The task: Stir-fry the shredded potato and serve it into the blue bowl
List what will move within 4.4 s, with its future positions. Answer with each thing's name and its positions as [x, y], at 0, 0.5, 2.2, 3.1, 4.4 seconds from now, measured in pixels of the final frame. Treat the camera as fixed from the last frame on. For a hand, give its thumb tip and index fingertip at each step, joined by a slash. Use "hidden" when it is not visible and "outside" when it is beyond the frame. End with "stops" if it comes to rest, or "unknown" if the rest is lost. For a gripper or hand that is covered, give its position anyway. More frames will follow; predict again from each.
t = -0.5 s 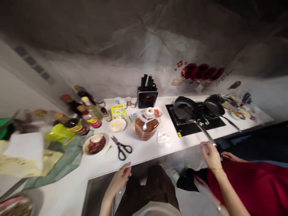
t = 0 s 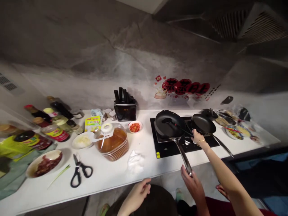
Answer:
black spatula with red band: [182, 128] [191, 134] [191, 138] [154, 114] [75, 113]
left hand: [149, 184]/[150, 181] [163, 182]/[163, 179] [153, 181]/[152, 180] [107, 178]/[112, 175] [95, 175]/[101, 172]
right hand: [192, 137]/[192, 133] [200, 136]/[198, 133] [196, 150]/[196, 150] [155, 147]/[157, 152] [77, 136]/[86, 137]

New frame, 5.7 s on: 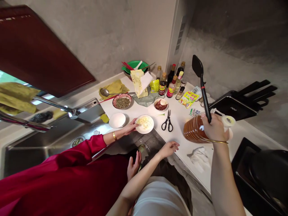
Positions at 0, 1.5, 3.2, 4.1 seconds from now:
black spatula with red band: [202, 87] outside outside outside
large clear jug of yellow cooking oil: [202, 129] [203, 135] [240, 147] [277, 163]
left hand: [180, 146]/[180, 147] [181, 132]/[184, 134] [226, 127]/[209, 128] unknown
right hand: [202, 115]/[203, 117] outside/[284, 117] outside outside

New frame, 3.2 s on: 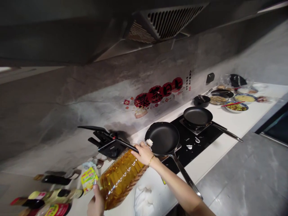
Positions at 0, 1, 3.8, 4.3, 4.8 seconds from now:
black spatula with red band: [112, 136] [113, 133] outside outside [139, 151]
large clear jug of yellow cooking oil: [122, 176] [122, 172] outside [77, 215] [95, 204]
right hand: [131, 153]/[134, 149] [133, 151]/[135, 146] outside outside [164, 182]/[168, 183]

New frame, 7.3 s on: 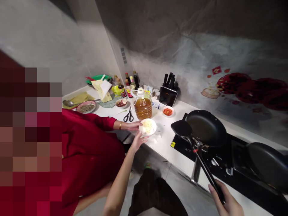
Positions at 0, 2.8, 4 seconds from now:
black spatula with red band: hidden [187, 151] [227, 140]
small white bowl of sliced garlic: [148, 127] [167, 134] [196, 118]
left hand: [141, 131]/[141, 129] [167, 142]/[159, 134] [200, 118]/[189, 113]

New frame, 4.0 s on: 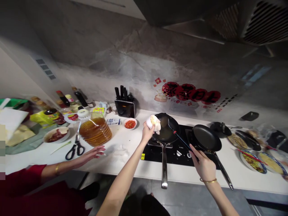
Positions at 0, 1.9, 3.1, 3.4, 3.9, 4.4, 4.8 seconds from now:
black spatula with red band: [176, 134] [169, 139] [182, 136] [178, 134] [182, 137] stops
small white bowl of sliced garlic: [153, 124] [102, 157] [121, 136] stops
left hand: [155, 124]/[147, 121] [100, 160]/[95, 160] [146, 180]/[153, 179] [142, 187]/[147, 184] [169, 162]/[168, 168] [165, 166]/[163, 172] [164, 167]/[163, 172]
right hand: [192, 152]/[191, 144] [175, 145]/[175, 141] [188, 141]/[185, 137] [182, 138]/[179, 134] [194, 146]/[192, 141] [197, 149]/[195, 143] [195, 150]/[193, 144]

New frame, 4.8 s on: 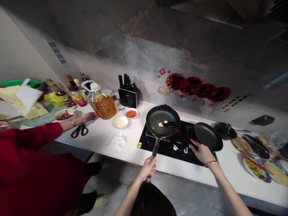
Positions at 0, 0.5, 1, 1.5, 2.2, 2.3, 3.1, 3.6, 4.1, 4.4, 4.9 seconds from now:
black spatula with red band: [179, 132] [177, 132] [178, 135] [178, 139] [178, 149] [177, 149] [173, 133] [176, 140] [178, 138] [181, 139] [185, 153]
left hand: [157, 156]/[155, 162] [161, 153]/[159, 159] [145, 169]/[145, 168] [133, 209]/[133, 191] outside outside [145, 187]/[146, 179] [138, 191]/[140, 181] [145, 215]/outside [145, 209]/outside outside
right hand: [191, 145]/[189, 140] [184, 139]/[183, 135] [188, 147]/[187, 144] [186, 157]/[186, 152] [189, 172]/[189, 163] [187, 167]/[187, 160] [178, 141]/[176, 137] [185, 154]/[185, 148] [188, 153]/[187, 147] [191, 155]/[190, 149] [194, 186]/[187, 177]

